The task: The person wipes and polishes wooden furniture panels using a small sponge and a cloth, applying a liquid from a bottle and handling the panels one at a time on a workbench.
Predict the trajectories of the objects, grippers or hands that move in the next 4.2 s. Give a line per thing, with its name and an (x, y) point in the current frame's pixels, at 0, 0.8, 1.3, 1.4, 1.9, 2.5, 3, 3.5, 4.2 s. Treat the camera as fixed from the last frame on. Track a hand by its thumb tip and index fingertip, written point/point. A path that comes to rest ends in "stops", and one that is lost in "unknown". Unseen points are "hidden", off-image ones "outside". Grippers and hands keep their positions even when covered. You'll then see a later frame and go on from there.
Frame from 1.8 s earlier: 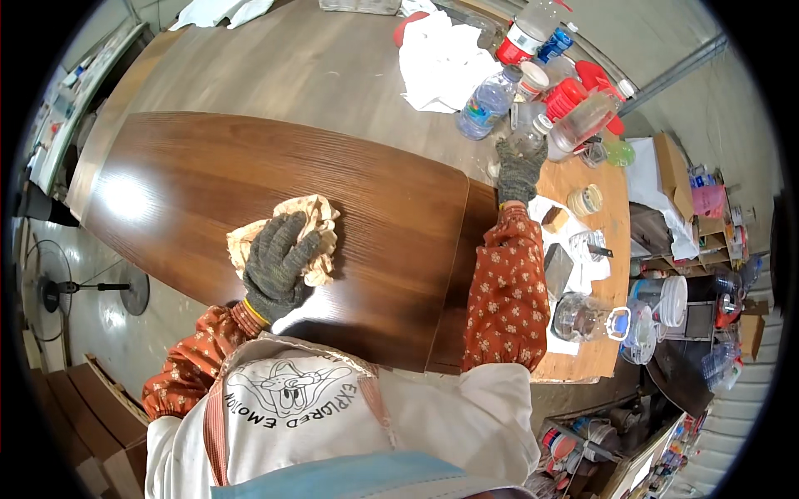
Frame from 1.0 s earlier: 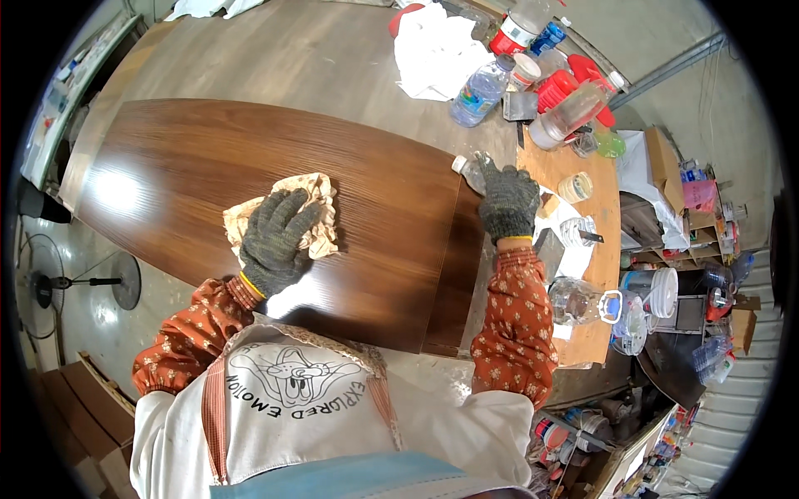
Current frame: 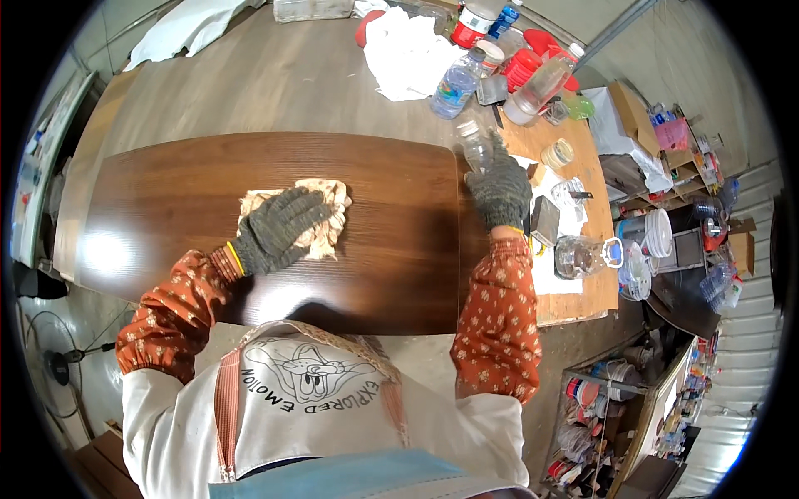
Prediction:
crumpled beige cloth: (302, 217) (377, 142) (222, 145) (320, 147) (125, 199) (277, 249) (216, 249) (190, 138) (85, 209)
small clear bottle with white cap: (476, 146) (471, 263) (466, 252) (473, 256) (479, 253) (474, 243) (463, 240) (360, 259) (217, 145)
left hand: (312, 246)/(329, 206) (408, 146)/(409, 124) (246, 135)/(241, 121) (349, 150)/(347, 134) (128, 182)/(135, 174) (289, 224)/(284, 207) (236, 226)/(225, 207) (212, 131)/(210, 107) (90, 222)/(81, 211)
right hand: (472, 185)/(489, 142) (453, 260)/(476, 250) (449, 250)/(470, 234) (458, 254)/(477, 240) (461, 237)/(485, 222) (435, 241)/(457, 220) (409, 236)/(431, 214) (332, 255)/(359, 236) (228, 161)/(219, 123)

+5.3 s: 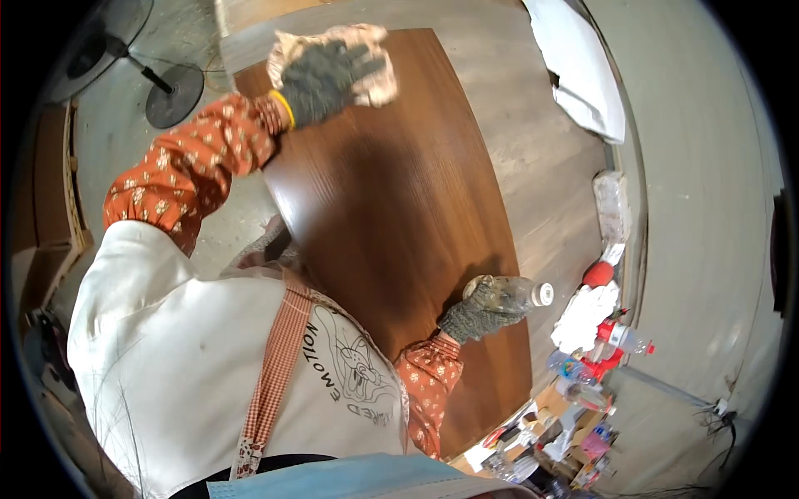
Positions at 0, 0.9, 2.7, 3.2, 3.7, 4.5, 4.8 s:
crumpled beige cloth: (337, 62) (191, 210) (221, 21) (433, 215) (243, 65) (364, 267) (352, 176)
small clear bottle with white cap: (507, 294) (361, 118) (491, 325) (495, 331) (497, 330) (502, 324) (479, 353)
left hand: (356, 87)/(383, 68) (173, 220)/(167, 199) (261, 55)/(260, 41) (440, 236)/(452, 226) (267, 81)/(282, 49) (359, 325)/(390, 321) (362, 234)/(397, 213)
right hand: (497, 285)/(528, 302) (382, 150)/(377, 101) (480, 307)/(511, 315) (482, 318)/(512, 328) (485, 322)/(508, 330) (488, 308)/(516, 316) (473, 338)/(500, 347)

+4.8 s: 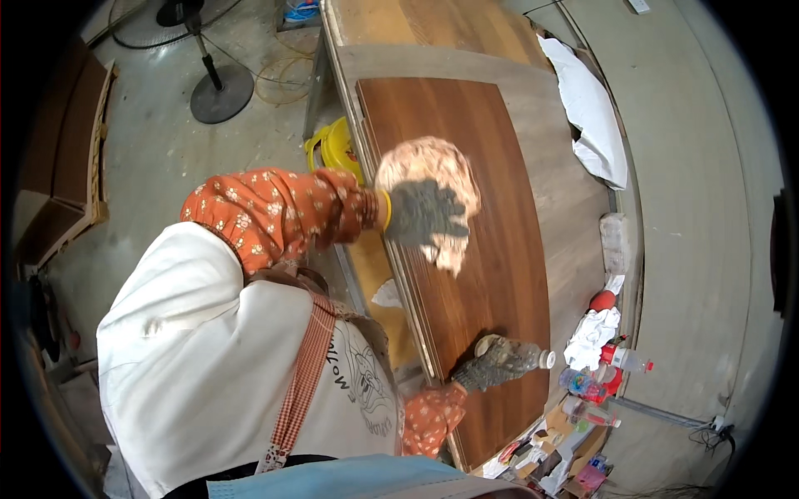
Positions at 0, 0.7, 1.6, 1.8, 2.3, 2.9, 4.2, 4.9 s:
crumpled beige cloth: (429, 193) (374, 38) (396, 86) (399, 125) (430, 121) (441, 272) (423, 154) (468, 349)
small clear bottle with white cap: (514, 356) (417, 183) (404, 195) (397, 264) (371, 272) (380, 376) (375, 324) (347, 420)
left hand: (432, 244)/(464, 228) (382, 58)/(402, 51) (381, 115)/(416, 106) (365, 144)/(386, 155) (393, 118)/(425, 123) (399, 280)/(414, 309) (384, 160)/(412, 174) (440, 357)/(454, 371)
right hand: (510, 342)/(532, 350) (385, 194)/(444, 182) (367, 200)/(429, 197) (361, 241)/(416, 272) (336, 276)/(384, 298) (356, 360)/(388, 395) (346, 316)/(378, 340) (331, 404)/(354, 438)

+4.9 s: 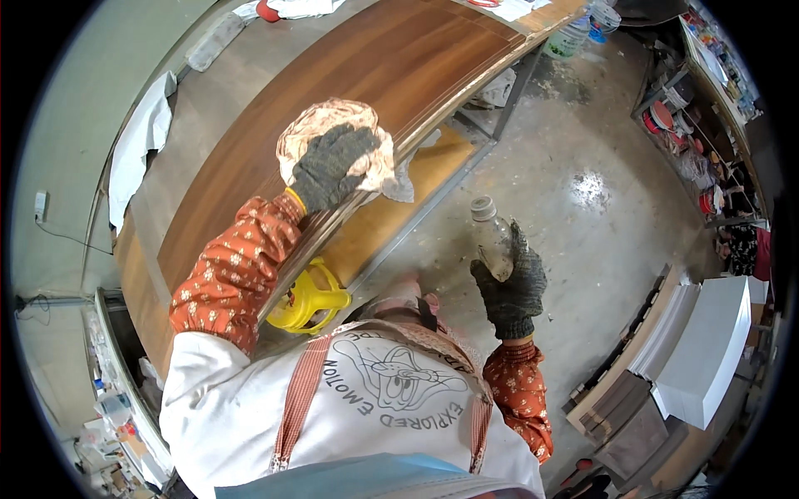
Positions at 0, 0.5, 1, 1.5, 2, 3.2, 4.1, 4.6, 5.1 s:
crumpled beige cloth: (337, 143) (333, 105) (331, 106) (350, 118) (346, 140) (337, 146) (410, 29) (446, 47) (369, 15)
small clear bottle with white cap: (492, 238) (444, 125) (439, 94) (499, 12) outside outside outside outside outside
left hand: (365, 166)/(374, 139) (361, 106)/(357, 83) (359, 112)/(350, 90) (388, 112)/(369, 90) (372, 119)/(347, 109) (354, 125)/(326, 116) (449, 35)/(439, 15) (483, 61)/(477, 35) (396, 6)/outside
right hand: (476, 265)/(514, 221) (461, 171)/(465, 121) (478, 134)/(454, 97) (515, 61)/(497, 24) (521, 31)/(506, 3) (455, 17)/(430, 10) (544, 32)/(535, 4) (533, 24)/outside (553, 32)/(558, 10)

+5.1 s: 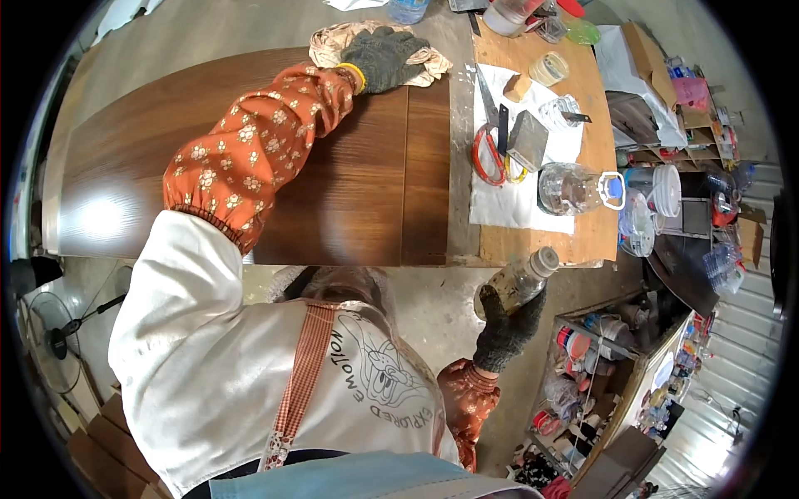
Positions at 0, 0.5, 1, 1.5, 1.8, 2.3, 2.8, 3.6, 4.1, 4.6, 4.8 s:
crumpled beige cloth: (377, 52) (272, 198) (195, 220) (190, 221) (190, 222) (190, 220) (193, 225) (194, 218) (227, 241) (276, 361) (278, 348)
small clear bottle with white cap: (516, 283) (525, 92) (524, 39) stops
small tan sponge: (517, 87) hidden hidden hidden (508, 82) (409, 65) (400, 202) (400, 307) (394, 235) (406, 231) (396, 245)
left hand: (416, 68)/(423, 45) (310, 232)/(318, 190) (228, 221)/(205, 194) (225, 221)/(201, 193) (222, 225)/(202, 196) (223, 222)/(200, 195) (225, 226)/(200, 199) (225, 213)/(206, 186) (267, 252)/(249, 223) (265, 351)/(264, 345) (269, 339)/(265, 330)
right hand: (483, 288)/(537, 271) (500, 93)/(533, 78) (506, 38)/(541, 34) (513, 79)/(524, 76) (500, 84)/(506, 71) (408, 71)/(398, 45) (406, 213)/(387, 177) (401, 311)/(388, 280) (395, 231)/(401, 189) (411, 223)/(424, 183) (402, 235)/(406, 198)

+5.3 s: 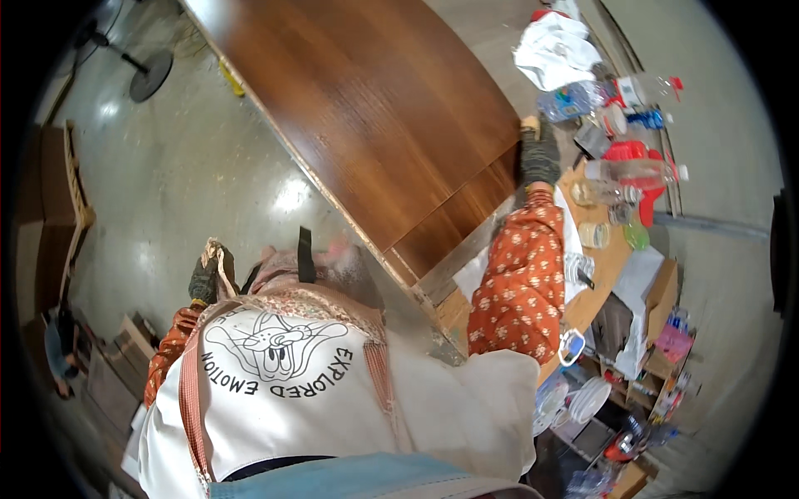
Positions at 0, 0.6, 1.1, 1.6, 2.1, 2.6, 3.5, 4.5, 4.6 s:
crumpled beige cloth: (218, 264) (213, 262) (208, 273) (217, 316) (186, 274) (167, 264) (119, 163) (127, 148) (130, 147)
small tan sponge: (529, 126) (393, 249) (382, 231) (294, 92) (314, 117) (197, 2) outside outside outside
left hand: (215, 254)/(215, 252) (211, 254)/(212, 242) (204, 263)/(204, 255) (210, 305)/(215, 302) (175, 261)/(183, 263) (155, 254)/(164, 255) (114, 156)/(116, 159) (124, 134)/(128, 133) (126, 136)/(130, 135)
right hand: (527, 121)/(541, 114) (382, 258)/(401, 233) (373, 245)/(374, 214) (303, 118)/(286, 86) (319, 139)/(298, 108) (204, 8)/(192, 5) outside outside outside

